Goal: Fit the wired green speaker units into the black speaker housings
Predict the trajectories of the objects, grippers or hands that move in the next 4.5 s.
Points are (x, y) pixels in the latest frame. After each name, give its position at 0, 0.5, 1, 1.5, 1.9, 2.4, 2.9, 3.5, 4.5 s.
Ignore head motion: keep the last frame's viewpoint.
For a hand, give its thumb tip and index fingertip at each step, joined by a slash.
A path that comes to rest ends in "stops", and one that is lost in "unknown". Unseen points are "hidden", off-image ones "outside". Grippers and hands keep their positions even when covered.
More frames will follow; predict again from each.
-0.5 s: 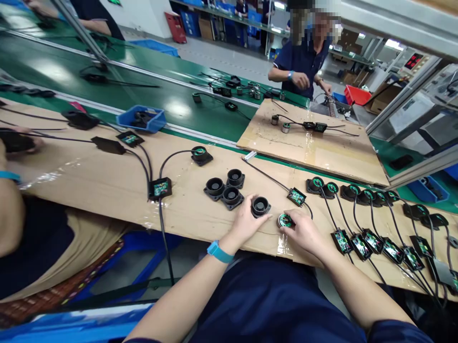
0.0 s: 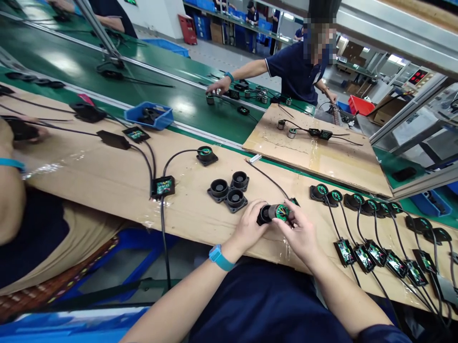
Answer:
wired green speaker unit: (280, 212) (271, 213) (268, 214) (273, 207) (279, 204) (291, 214) (305, 197) (317, 125) (220, 157)
black speaker housing: (265, 214) (265, 215) (264, 219) (267, 209) (273, 207) (280, 216) (300, 198) (306, 128) hidden
left hand: (267, 220)/(268, 204) (262, 219)/(267, 205) (267, 226)/(268, 203) (248, 221)/(252, 196) (248, 221)/(253, 198) (272, 221)/(279, 209) (287, 245)/(289, 228) (289, 250)/(290, 206) (235, 164)/(231, 164)
right hand: (278, 218)/(284, 203) (264, 217)/(270, 210) (265, 222)/(265, 209) (266, 216)/(269, 203) (274, 211)/(276, 199) (283, 224)/(287, 208) (296, 199)/(300, 193) (296, 130)/(315, 108) (277, 162)/(279, 150)

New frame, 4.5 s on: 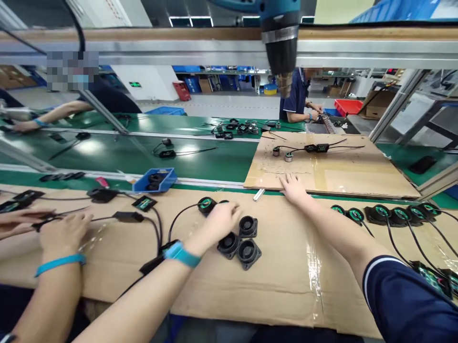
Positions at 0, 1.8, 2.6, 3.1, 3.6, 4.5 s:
wired green speaker unit: (289, 156) (297, 253) (299, 253) (297, 238) (277, 248) (283, 235)
black speaker housing: (248, 252) (270, 252) (274, 245) (276, 248) (274, 255) (281, 238)
left hand: (240, 210)/(236, 210) (274, 261)/(267, 240) (281, 251)/(272, 237) (282, 252)/(274, 238) (275, 253)/(273, 240) (280, 272)/(264, 236)
right hand: (282, 191)/(281, 178) (298, 258)/(299, 251) (300, 265)/(292, 244) (294, 251)/(296, 232) (275, 256)/(279, 246) (283, 247)/(281, 235)

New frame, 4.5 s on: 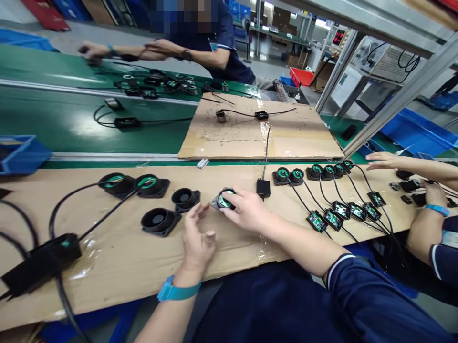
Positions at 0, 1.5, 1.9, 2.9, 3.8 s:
wired green speaker unit: (225, 199) (228, 204) (303, 166) (356, 168) (356, 168)
black speaker housing: (220, 202) (226, 208) (303, 171) (355, 171) (355, 171)
left hand: (217, 231)/(202, 203) (232, 211)/(225, 196) (305, 176)/(302, 161) (297, 171)/(305, 156) (296, 178)/(290, 171)
right hand: (223, 210)/(222, 200) (282, 206)/(275, 208) (382, 209)/(373, 203) (344, 191)/(343, 175) (315, 175)/(316, 169)

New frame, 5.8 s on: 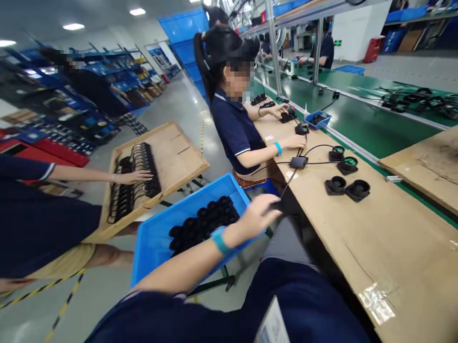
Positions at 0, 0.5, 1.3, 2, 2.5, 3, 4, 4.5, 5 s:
wired green speaker unit: outside outside outside outside outside outside outside (412, 279) (397, 270)
black speaker housing: hidden hidden hidden (215, 242) (257, 233) (317, 221) (356, 227) stops
pair of black speaker housings: hidden hidden (229, 234) (243, 205) (402, 228) (405, 221) stops
left hand: (276, 216)/(277, 205) (225, 216)/(226, 205) (224, 215)/(227, 205) (199, 258)/(215, 250) unknown

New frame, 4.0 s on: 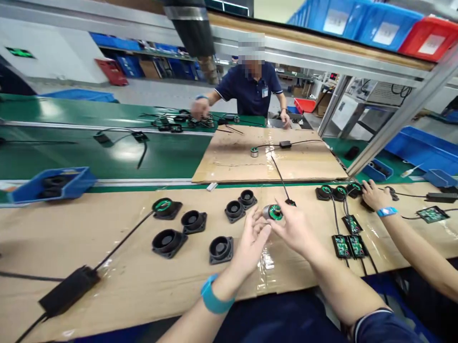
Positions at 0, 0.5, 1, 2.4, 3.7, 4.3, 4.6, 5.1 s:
wired green speaker unit: (273, 212) (260, 245) (253, 252) (248, 262) (239, 253) (249, 255) stops
left hand: (268, 230)/(260, 211) (264, 245)/(263, 234) (256, 252)/(254, 239) (254, 264)/(255, 252) (243, 252)/(242, 244) (255, 254)/(254, 247) (256, 255)/(257, 248) (249, 250)/(256, 250)
right hand: (272, 221)/(272, 199) (279, 246)/(274, 248) (260, 254)/(256, 245) (257, 255)/(256, 259) (250, 261)/(240, 248) (250, 251)/(244, 246) (255, 254)/(246, 250) (252, 269)/(245, 249)

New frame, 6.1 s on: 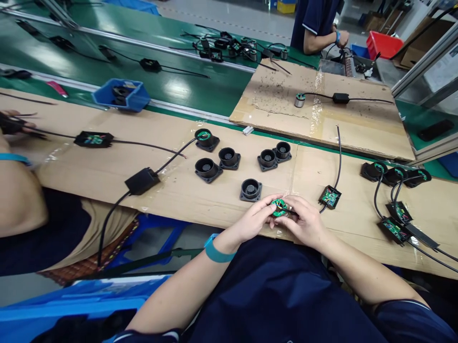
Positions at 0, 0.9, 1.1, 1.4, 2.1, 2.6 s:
wired green speaker unit: (279, 208) (279, 212) (279, 212) (285, 200) (282, 192) (284, 192)
left hand: (278, 205)/(284, 197) (279, 210)/(286, 205) (281, 210)/(288, 205) (263, 213)/(259, 193) (264, 191)/(254, 177) (258, 190)/(252, 173)
right hand: (280, 218)/(279, 200) (286, 208)/(282, 199) (282, 225)/(277, 203) (283, 207)/(281, 189) (279, 200)/(283, 186) (300, 193)/(299, 197)

